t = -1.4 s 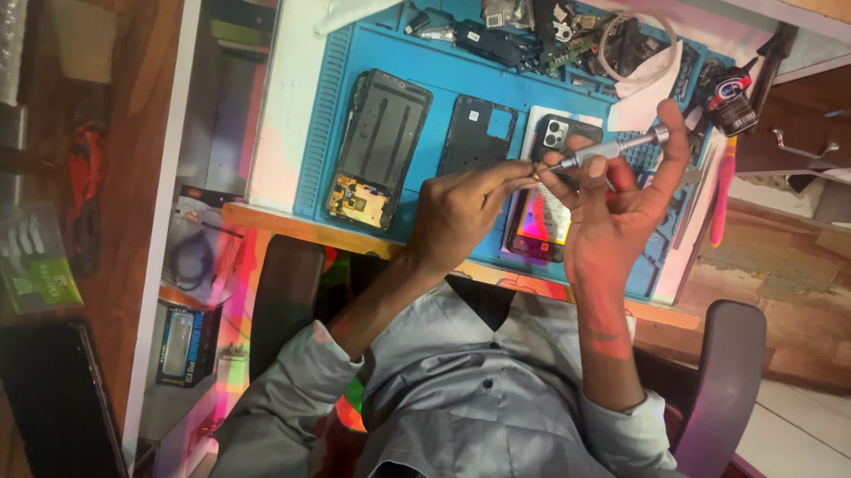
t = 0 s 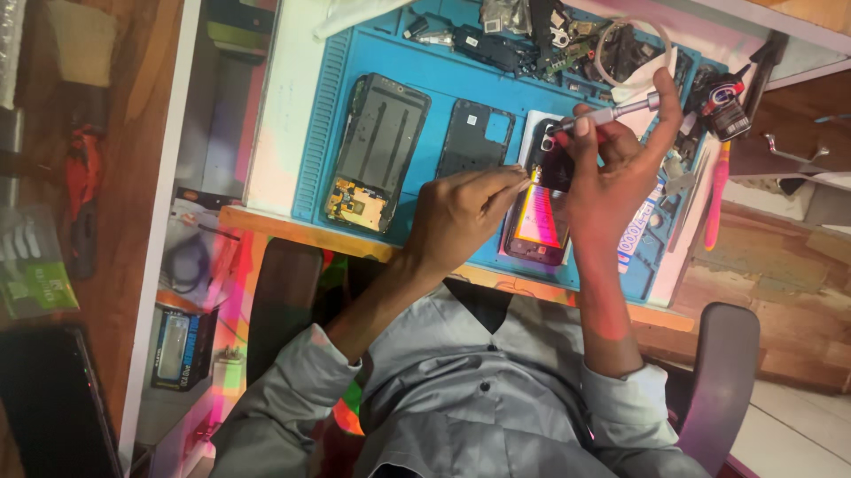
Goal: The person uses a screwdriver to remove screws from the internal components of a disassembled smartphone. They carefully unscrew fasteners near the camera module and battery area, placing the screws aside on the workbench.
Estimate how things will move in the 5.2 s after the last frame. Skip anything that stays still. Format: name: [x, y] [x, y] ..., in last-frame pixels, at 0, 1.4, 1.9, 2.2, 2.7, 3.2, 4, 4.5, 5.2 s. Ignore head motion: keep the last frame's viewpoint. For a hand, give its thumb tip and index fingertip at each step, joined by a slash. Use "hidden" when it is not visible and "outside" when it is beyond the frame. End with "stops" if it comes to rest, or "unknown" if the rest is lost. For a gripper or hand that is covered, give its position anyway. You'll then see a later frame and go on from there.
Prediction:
gray precision screwdriver: [602, 117] [559, 120] [560, 117] [563, 112] [559, 116] [593, 116] [583, 150] [669, 129] [656, 131]
left hand: [521, 188]/[517, 177] [523, 190]/[520, 177] [520, 190]/[518, 181] [519, 190]/[517, 181] [519, 186]/[512, 179] [515, 180]/[511, 171] [516, 180]/[515, 170] [516, 211]/[532, 201] [520, 219]/[533, 207]
right hand: [583, 125]/[661, 85] [562, 130]/[573, 79] [580, 142]/[569, 83] [564, 131]/[580, 82] [566, 131]/[569, 85] [587, 121]/[659, 78] [579, 157]/[643, 113] [649, 133]/[731, 110] [638, 131]/[717, 107]

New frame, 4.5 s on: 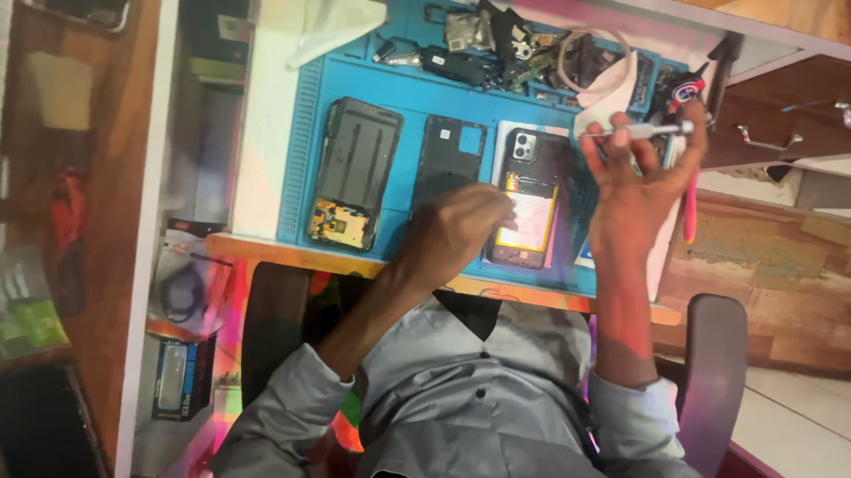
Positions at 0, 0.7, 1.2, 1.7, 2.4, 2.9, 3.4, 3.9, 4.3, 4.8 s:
gray precision screwdriver: [636, 130] [623, 132] [619, 132] [618, 135] [619, 137] [618, 137] [615, 133] [597, 132] [608, 130] [614, 131]
right hand: [615, 135]/[693, 108] [605, 134]/[679, 106] [597, 135]/[671, 110] [594, 138]/[666, 112] [597, 139]/[670, 116] [594, 145]/[672, 114] [591, 138]/[667, 107] [590, 140]/[640, 104] [590, 136]/[662, 101] [593, 134]/[674, 107]

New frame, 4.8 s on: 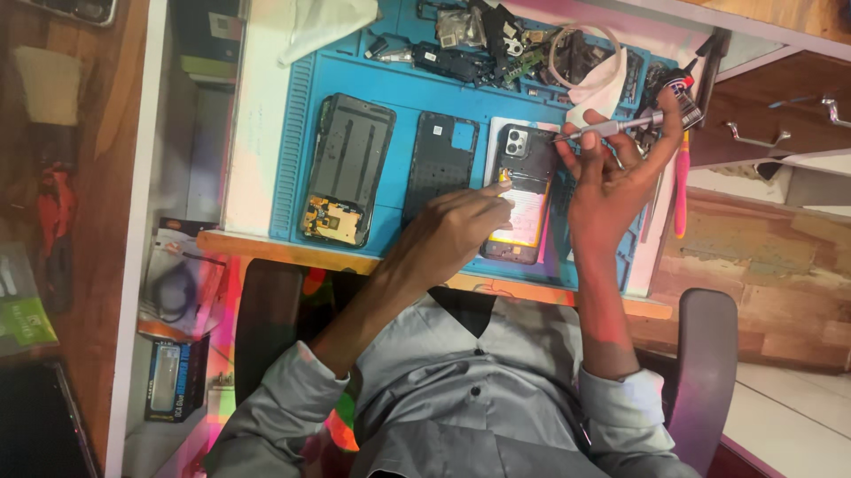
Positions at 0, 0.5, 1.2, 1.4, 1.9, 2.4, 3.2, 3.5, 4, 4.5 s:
gray precision screwdriver: [608, 127] [609, 129] [607, 131] [608, 130] [606, 129] [585, 130] [578, 130] stops
right hand: [587, 131]/[666, 104] [585, 133]/[667, 104] [585, 136]/[665, 106] [585, 135]/[665, 106] [582, 136]/[664, 103] [579, 138]/[618, 99] [587, 143]/[605, 96] [590, 148]/[595, 90] [595, 158]/[596, 86] [599, 158]/[602, 87]

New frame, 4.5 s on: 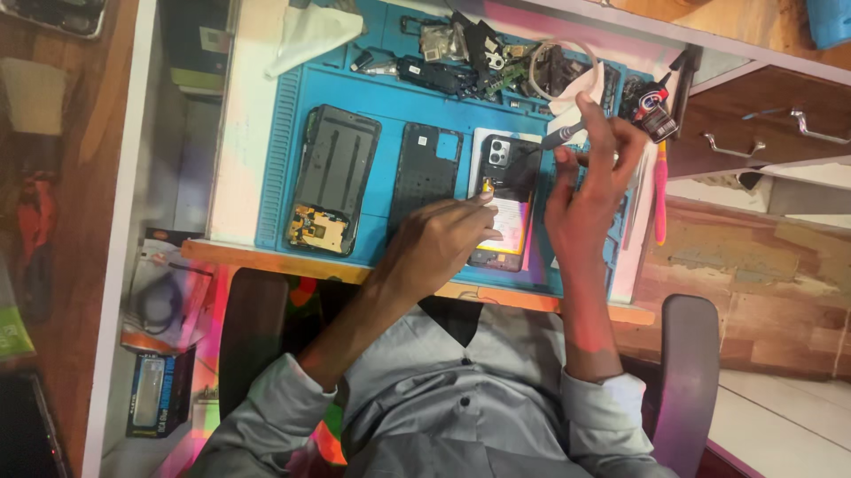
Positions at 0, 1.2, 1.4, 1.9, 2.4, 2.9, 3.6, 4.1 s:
gray precision screwdriver: [558, 137] [550, 205] [594, 166] [570, 132] [559, 135] [561, 136] [543, 137] [538, 138]
right hand: [583, 168]/[583, 101] [538, 213]/[598, 175] [573, 174]/[645, 144] [547, 139]/[621, 100] [558, 146]/[604, 102] [557, 144]/[609, 103] [561, 144]/[563, 105] [559, 153]/[552, 103]

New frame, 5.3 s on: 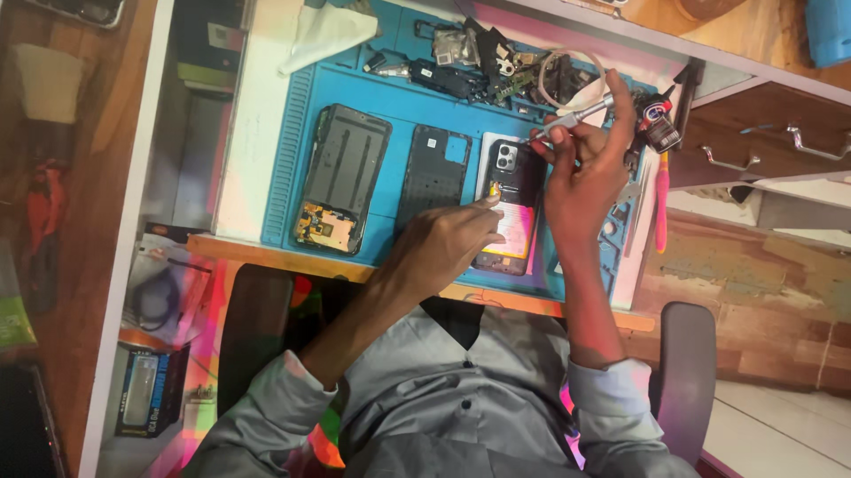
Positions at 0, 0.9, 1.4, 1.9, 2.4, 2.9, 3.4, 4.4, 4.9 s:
gray precision screwdriver: [568, 121] [543, 126] [545, 125] [543, 122] [567, 174] [562, 169] [563, 171] [565, 172] [573, 172]
left hand: [495, 238]/[495, 218] [490, 237]/[494, 215] [504, 226]/[492, 214] [515, 191]/[503, 178] [508, 187]/[501, 176] [505, 187]/[502, 176] [503, 188]/[505, 175] [503, 188]/[510, 173] [511, 189]/[509, 172]
right hand: [560, 123]/[618, 85] [558, 135]/[565, 85] [557, 150]/[562, 91] [552, 132]/[562, 78] [554, 181]/[618, 147] [547, 178]/[615, 141] [557, 176]/[609, 144] [558, 178]/[609, 145] [555, 179]/[634, 146]

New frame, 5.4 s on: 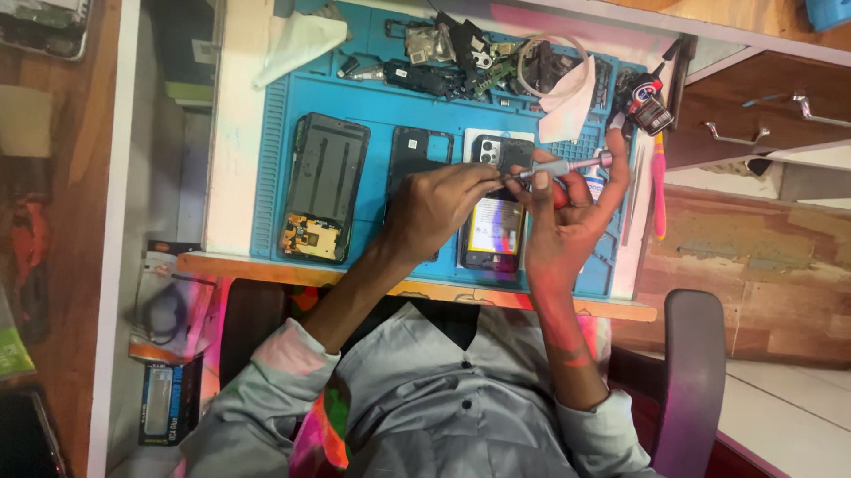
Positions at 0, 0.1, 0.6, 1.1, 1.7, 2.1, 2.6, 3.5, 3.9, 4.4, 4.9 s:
gray precision screwdriver: [555, 167] [557, 167] [557, 168] [557, 165] [593, 142] [587, 134] [585, 132] [582, 135] [584, 136] [577, 129] [555, 129]
right hand: [539, 175]/[616, 136] [542, 175]/[618, 137] [544, 174]/[611, 137] [543, 171]/[611, 135] [577, 143]/[644, 115] [575, 131]/[643, 101] [566, 131]/[637, 100] [566, 133]/[635, 104] [566, 133]/[638, 102] [558, 131]/[625, 92] [550, 143]/[573, 96]

